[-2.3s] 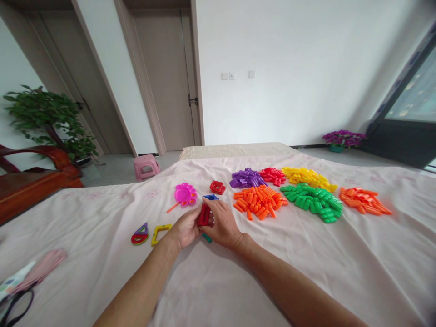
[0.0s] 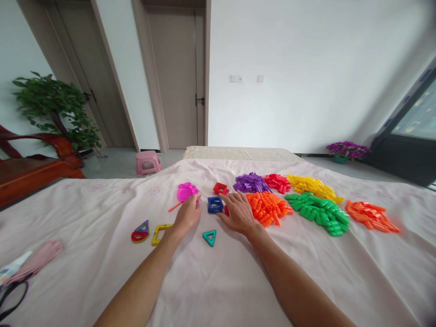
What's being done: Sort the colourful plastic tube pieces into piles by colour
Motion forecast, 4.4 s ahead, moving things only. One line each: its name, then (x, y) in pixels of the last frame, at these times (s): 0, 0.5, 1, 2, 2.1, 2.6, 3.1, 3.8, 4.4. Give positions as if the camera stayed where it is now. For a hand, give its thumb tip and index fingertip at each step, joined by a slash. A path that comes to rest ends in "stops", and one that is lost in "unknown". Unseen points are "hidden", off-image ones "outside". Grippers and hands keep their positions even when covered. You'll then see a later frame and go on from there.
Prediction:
pink crab-shaped toy plate: (187, 192) (187, 190) (171, 188) (171, 191) stops
thin orange stick: (175, 206) (180, 203) (185, 200) (198, 198) stops
left hand: (200, 207)/(202, 195) (190, 200)/(193, 196) (176, 202)/(176, 200) (215, 215)/(213, 198) (215, 214)/(213, 196) (216, 212)/(215, 196) (219, 218)/(220, 198) (212, 210)/(216, 200) (167, 233)/(175, 216)
right hand: (219, 213)/(219, 196) (220, 209)/(217, 204) (230, 201)/(225, 195) (227, 208)/(221, 195) (227, 208)/(221, 196) (228, 208)/(223, 195) (230, 211)/(228, 191) (227, 211)/(226, 194) (232, 210)/(221, 198)

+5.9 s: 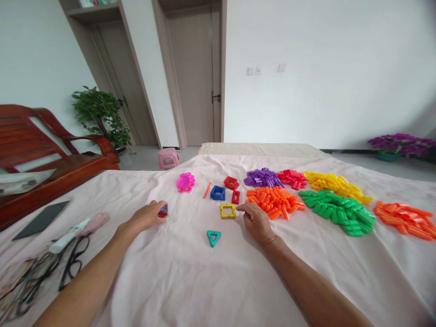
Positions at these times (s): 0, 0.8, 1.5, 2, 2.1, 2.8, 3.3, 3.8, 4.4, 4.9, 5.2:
purple triangular magnetic tile: (163, 209) (210, 208) (210, 206) stops
red semicircular magnetic tile: (162, 215) (208, 215) (210, 214) (204, 227) (202, 228) hidden hidden (198, 227) stops
teal triangular magnetic tile: (214, 237) (214, 237) (212, 239) (215, 230) (216, 226) (214, 216) (213, 214) stops
left hand: (163, 219)/(166, 207) (210, 220)/(207, 209) (210, 217)/(209, 213) (200, 231)/(203, 225) (202, 229)/(205, 223) (208, 220)/(211, 218) (209, 216)/(213, 207) (211, 217)/(215, 204) (213, 217)/(215, 208) (213, 215)/(213, 209) (208, 217)/(208, 207)
right hand: (248, 215)/(236, 210) (248, 218)/(235, 214) (215, 245)/(212, 240) (216, 234)/(217, 232) (218, 230)/(217, 229) (224, 223)/(220, 223) (223, 226)/(215, 222) (224, 222)/(216, 218) (218, 225)/(212, 215) (219, 224)/(213, 214) (230, 217)/(226, 213)

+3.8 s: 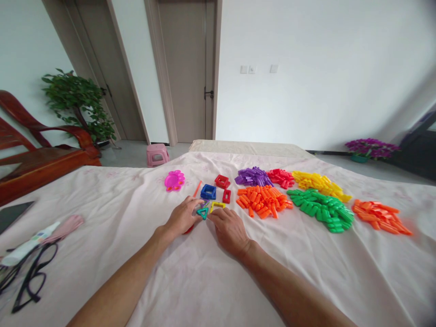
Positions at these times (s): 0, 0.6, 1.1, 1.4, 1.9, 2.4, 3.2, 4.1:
red semicircular magnetic tile: (187, 231) (187, 231) (187, 231) (187, 231) (205, 232) (207, 232) (218, 227) (216, 228)
left hand: (201, 217)/(205, 203) (202, 217)/(205, 207) (203, 215)/(203, 209) (198, 217)/(198, 207) (205, 235)/(207, 229) (205, 217)/(209, 206) (223, 231)/(224, 219) (213, 197)/(211, 187)
right hand: (214, 222)/(206, 218) (208, 225)/(202, 215) (209, 224)/(203, 214) (221, 217)/(216, 212) (228, 215)/(219, 208) (231, 214)/(222, 212) (238, 211)/(228, 207) (239, 210)/(229, 207)

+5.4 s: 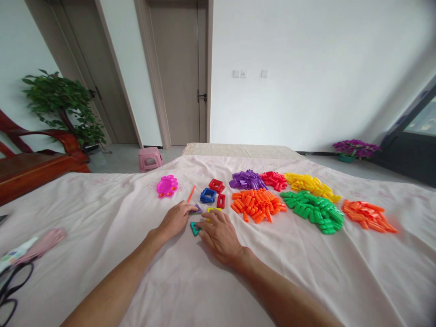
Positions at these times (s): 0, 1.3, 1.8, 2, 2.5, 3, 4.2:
pink crab-shaped toy plate: (167, 186) (179, 184) (181, 184) (182, 184) (181, 188) stops
left hand: (189, 211)/(198, 210) (184, 193)/(184, 187) unknown
right hand: (201, 230)/(197, 225) (226, 208)/(219, 210) (227, 209)/(220, 211) (226, 210)/(220, 213) (228, 208)/(222, 211) (227, 213)/(222, 217) (246, 215)/(244, 222)

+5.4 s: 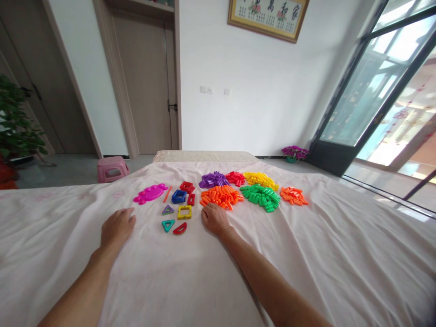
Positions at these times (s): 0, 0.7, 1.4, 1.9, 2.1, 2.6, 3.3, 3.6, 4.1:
pink crab-shaped toy plate: (151, 193) (151, 193) (151, 193) (153, 191) (152, 187) (185, 195) (228, 186) (229, 189) (229, 190)
small red rectangular magnetic tiles: (191, 200) (191, 200) (191, 200) (191, 200) (191, 200) (191, 200) (192, 197) (174, 200) (148, 202)
stack of blue square magnetic tiles: (178, 196) (178, 196) (178, 196) (178, 196) (178, 196) (178, 196) (178, 196) (159, 198) (125, 205)
thin orange stick: (168, 193) (168, 193) (168, 193) (168, 193) (168, 193) (168, 193) (168, 193) (162, 189) (147, 188)
teal triangular magnetic tile: (168, 225) (168, 225) (168, 225) (168, 225) (168, 225) (168, 225) (161, 231) (158, 234) (140, 237)
left hand: (132, 214)/(133, 209) (134, 215)/(136, 209) (137, 212)/(139, 203) (148, 200)/(147, 194) (144, 197)/(145, 194) (172, 202)/(174, 202) (202, 210)/(200, 200) (173, 210)/(180, 201) (158, 214)/(155, 203)
right hand: (204, 213)/(204, 216) (205, 213)/(202, 216) (204, 212)/(201, 215) (204, 212)/(201, 215) (204, 211)/(201, 215) (204, 206)/(212, 189) (234, 189)/(237, 189) stops

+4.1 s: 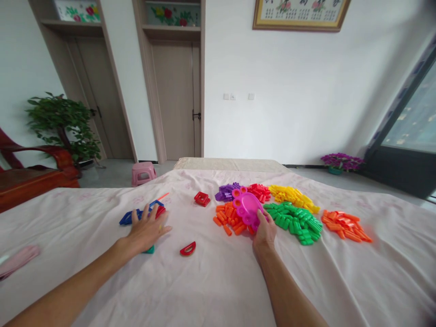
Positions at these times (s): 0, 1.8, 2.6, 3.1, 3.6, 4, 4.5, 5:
pink crab-shaped toy plate: (249, 208) (281, 207) (232, 205) (242, 186) (239, 183) (216, 195) (261, 181) (231, 193)
red semicircular magnetic tile: (188, 249) (163, 236) stops
stack of red square magnetic tiles: (202, 199) (166, 207) (164, 211) stops
pile of short orange tube pieces: (233, 218) (233, 218) (219, 221) (196, 216) (200, 213) stops
pile of purple tube pieces: (227, 193) (227, 193) (227, 193) (227, 193) (230, 193) (215, 203) stops
pile of red tube pieces: (260, 192) (260, 192) (260, 192) (260, 192) (260, 192) (260, 192) (257, 193) (233, 205)
left hand: (169, 227)/(167, 213) (176, 211)/(175, 210) (211, 247)/(206, 211) (201, 231)/(199, 213) (197, 223)/(194, 208) (198, 221)/(200, 207) stops
right hand: (258, 209)/(260, 210) (284, 210)/(290, 208) (238, 218)/(238, 209) (247, 195)/(248, 189) (247, 190)/(246, 186) (227, 202)/(224, 198) (269, 185)/(267, 182) (240, 200)/(237, 198)

